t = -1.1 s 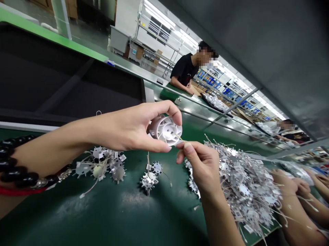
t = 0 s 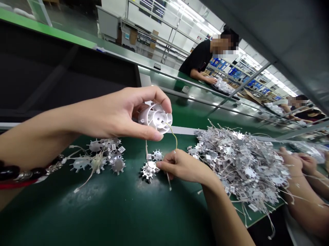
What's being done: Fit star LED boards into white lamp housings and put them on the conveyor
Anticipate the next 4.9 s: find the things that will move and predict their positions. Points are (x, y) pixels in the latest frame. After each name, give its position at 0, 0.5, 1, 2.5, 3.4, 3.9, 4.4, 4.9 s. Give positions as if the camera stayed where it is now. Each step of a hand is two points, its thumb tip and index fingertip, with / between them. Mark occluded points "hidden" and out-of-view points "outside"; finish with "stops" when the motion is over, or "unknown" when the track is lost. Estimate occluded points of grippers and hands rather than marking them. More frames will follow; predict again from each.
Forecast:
white round lamp housing: (155, 118) (151, 125) (155, 142) (152, 149) (155, 152) (158, 147) stops
star LED board with wire: (157, 156) (181, 127) (177, 140) (172, 141) (169, 147) (174, 139) (175, 138) (174, 133)
left hand: (167, 132)/(169, 115) (164, 141)/(168, 122) (173, 154)/(172, 130) (177, 138)/(164, 148) (181, 144)/(166, 148) (181, 138)/(172, 145) (180, 140)/(171, 144) (183, 138)/(169, 142)
right hand: (155, 162)/(171, 177) (193, 128)/(199, 147) (191, 136)/(197, 157) (184, 146)/(180, 144) (176, 138)/(179, 137) (188, 132)/(176, 139) (187, 135)/(182, 143) (169, 146)/(178, 123)

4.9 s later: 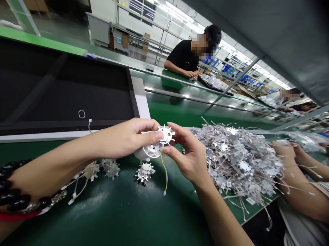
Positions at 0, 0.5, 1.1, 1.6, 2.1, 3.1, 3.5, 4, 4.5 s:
white round lamp housing: (148, 150) (151, 149) (152, 145) (151, 145) (150, 146) (146, 148) (146, 150) (147, 160) (148, 151)
star LED board with wire: (166, 135) (166, 136) (165, 134) (162, 135) (162, 134) (162, 135) (164, 136) (167, 140) (164, 143)
left hand: (171, 139)/(158, 144) (169, 135)/(157, 145) (167, 144)/(161, 146) (166, 149)/(161, 148) (168, 146)/(155, 148) (169, 139)/(155, 145) (174, 145)/(162, 148) (179, 144)/(167, 151) (166, 147)/(154, 152)
right hand: (159, 148)/(166, 124) (158, 146)/(166, 133) (163, 144)/(164, 134) (164, 145)/(158, 132) (163, 144)/(164, 127) (165, 144)/(163, 134) (165, 142)/(166, 140) (172, 145)/(168, 145) (172, 137)/(165, 148)

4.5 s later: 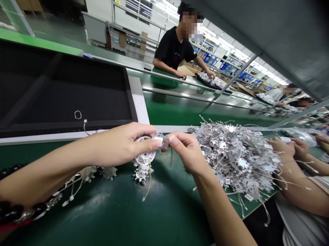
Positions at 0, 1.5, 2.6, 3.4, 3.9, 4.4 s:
white round lamp housing: (144, 150) (153, 132) (155, 133) (154, 135) (152, 137) (151, 144)
star LED board with wire: (161, 142) (161, 134) (160, 134) (155, 136) (153, 137) (151, 143)
left hand: (162, 146)/(150, 152) (165, 147)/(163, 126) (170, 145)/(168, 126) (164, 140)/(167, 126) (164, 133)/(165, 128) (166, 138)/(167, 137)
right hand: (168, 136)/(162, 147) (167, 133)/(171, 143) (167, 133)/(172, 146) (170, 135)/(170, 142) (169, 137)/(167, 143) (167, 139)/(167, 147)

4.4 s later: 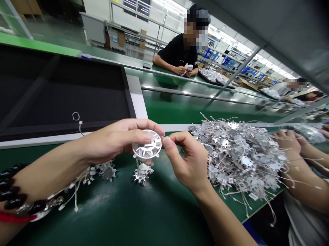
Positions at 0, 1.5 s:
left hand: (162, 139)/(164, 137) (149, 129)/(159, 119)
right hand: (165, 139)/(165, 148) (158, 144)/(158, 155)

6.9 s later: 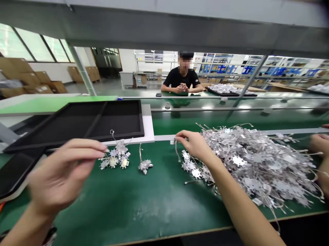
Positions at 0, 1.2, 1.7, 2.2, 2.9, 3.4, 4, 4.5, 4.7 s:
star LED board with wire: (175, 141) (153, 154) (150, 156) (148, 157) (148, 158) (146, 157) (147, 159) stops
right hand: (177, 137)/(175, 140) (158, 154)/(153, 155) (156, 154)/(151, 155) (156, 154)/(150, 150) (154, 153)/(150, 152) (151, 162)/(148, 156) (154, 158)/(150, 162) (152, 156)/(153, 167) (151, 155)/(147, 165)

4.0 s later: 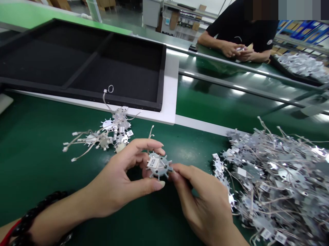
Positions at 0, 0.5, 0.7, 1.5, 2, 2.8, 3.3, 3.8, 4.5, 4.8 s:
star LED board with wire: (159, 166) (161, 171) (160, 169) (159, 169) (157, 175) (157, 176) (157, 178) (155, 183) (156, 185) (157, 187)
left hand: (164, 181)/(160, 151) (162, 184)/(167, 160) (160, 179)/(169, 162) (166, 185)/(166, 152) (164, 186)/(167, 168) (166, 181)/(167, 160) (166, 179)/(166, 164) (165, 188)/(168, 167) (160, 187)/(165, 166) (162, 191)/(165, 169)
right hand: (173, 171)/(164, 173) (170, 166)/(167, 186) (170, 169)/(156, 181) (165, 170)/(156, 182) (165, 169)/(156, 183) (168, 173)/(162, 167) (169, 174)/(159, 168) (171, 177)/(156, 171) (172, 178)/(160, 180) (172, 175)/(165, 186)

